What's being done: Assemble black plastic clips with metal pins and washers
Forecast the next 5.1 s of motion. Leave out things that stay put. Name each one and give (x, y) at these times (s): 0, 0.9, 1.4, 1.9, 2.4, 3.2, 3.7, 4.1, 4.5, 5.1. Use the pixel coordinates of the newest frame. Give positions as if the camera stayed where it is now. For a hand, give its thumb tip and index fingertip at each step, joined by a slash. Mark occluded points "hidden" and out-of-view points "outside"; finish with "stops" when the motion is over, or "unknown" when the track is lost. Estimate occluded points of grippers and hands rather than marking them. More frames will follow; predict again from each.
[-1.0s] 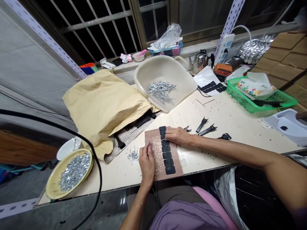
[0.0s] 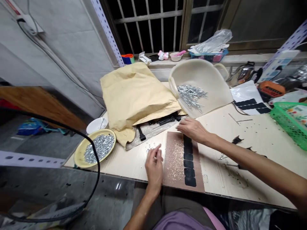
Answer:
black plastic clip with metal pin: (203, 139) (175, 132) (185, 146) (200, 148) (202, 151) (200, 151) (206, 150) (205, 152) (204, 151) (210, 150)
left hand: (159, 151)/(160, 144) (145, 145)/(146, 146) (158, 144)/(158, 144) (167, 143)/(166, 143) (172, 143)/(172, 145) (174, 140)/(173, 145) (179, 141)/(177, 146) (180, 140)/(179, 146) (181, 139)/(179, 146) (182, 139)/(182, 142)
right hand: (179, 129)/(180, 129) (168, 133)/(162, 129) (169, 148)/(164, 145) (179, 146)/(177, 147) (181, 147)/(180, 146) (181, 144)/(180, 146) (185, 145)/(182, 145) (184, 145)/(182, 146) (184, 144)/(185, 146) (188, 142)/(188, 144)

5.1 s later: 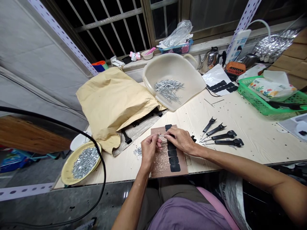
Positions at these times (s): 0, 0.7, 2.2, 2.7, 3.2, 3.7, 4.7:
black plastic clip with metal pin: (185, 137) (188, 136) (191, 140) (192, 139) (191, 140) (189, 141) (189, 142)
left hand: (159, 134)/(161, 137) (162, 134)/(162, 138) (166, 135)/(165, 139) stops

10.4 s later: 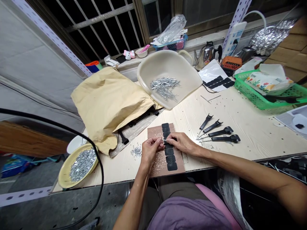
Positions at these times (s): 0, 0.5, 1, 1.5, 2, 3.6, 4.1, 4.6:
black plastic clip with metal pin: (182, 142) (188, 139) (192, 131) (187, 128) (186, 130) hidden hidden hidden
bunch of black clips with pins: hidden hidden hidden hidden hidden (224, 121) outside (302, 195)
left hand: (162, 139)/(162, 140) (163, 139)/(163, 140) (160, 139)/(157, 133) (154, 140)/(154, 135) stops
right hand: (168, 140)/(168, 142) (169, 140)/(167, 140) (173, 130)/(173, 131) (171, 135)/(172, 139) (169, 138)/(171, 141) (204, 124)/(204, 125) outside (287, 204)/outside

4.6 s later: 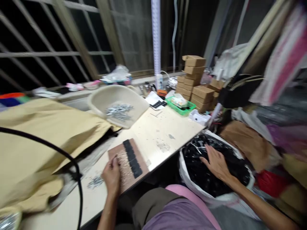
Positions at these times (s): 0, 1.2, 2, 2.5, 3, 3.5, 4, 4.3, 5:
bunch of black plastic clips: hidden (79, 155) (89, 150) (62, 158) (64, 174) (47, 186) (61, 179) (50, 187) (67, 167)
left hand: (115, 160)/(115, 156) (78, 169)/(82, 164) (94, 158)/(95, 147) (75, 155)/(79, 156) (80, 163)/(83, 168) (72, 172)/(69, 172) (75, 173)/(78, 170) (71, 175)/(69, 173) (83, 161)/(79, 160)
right hand: (202, 159)/(205, 147) (99, 147)/(97, 148) (105, 153)/(102, 157) (100, 140)/(104, 143) (95, 151)/(101, 148) (77, 159)/(88, 163) (82, 170)/(82, 173) (84, 164)/(84, 167) (88, 168)/(82, 168)

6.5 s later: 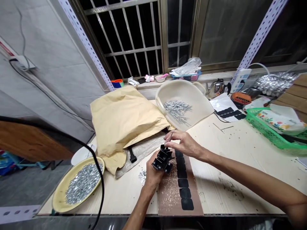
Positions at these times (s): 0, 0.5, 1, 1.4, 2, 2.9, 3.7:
bunch of black plastic clips: (163, 159) (154, 157) (150, 152) (150, 150) (159, 154) (150, 152) (163, 156)
thin metal pin: (168, 140) (157, 140) (150, 137) (153, 137) (163, 140) hidden hidden
thin metal pin: hidden hidden (184, 120) (173, 130) (167, 146) hidden hidden
thin metal pin: hidden hidden hidden hidden hidden (184, 121) (161, 148)
left hand: (167, 162)/(166, 154) (165, 157)/(160, 153) (161, 154)/(157, 150) (160, 154)/(158, 155) (163, 157)/(161, 147) (157, 155)/(155, 152) (169, 160)/(166, 156)
right hand: (167, 144)/(166, 144) (179, 121)/(177, 121) (186, 120)/(186, 120) (179, 128)/(177, 130) (172, 143)/(170, 143) (188, 124)/(184, 121) (163, 149)/(163, 148)

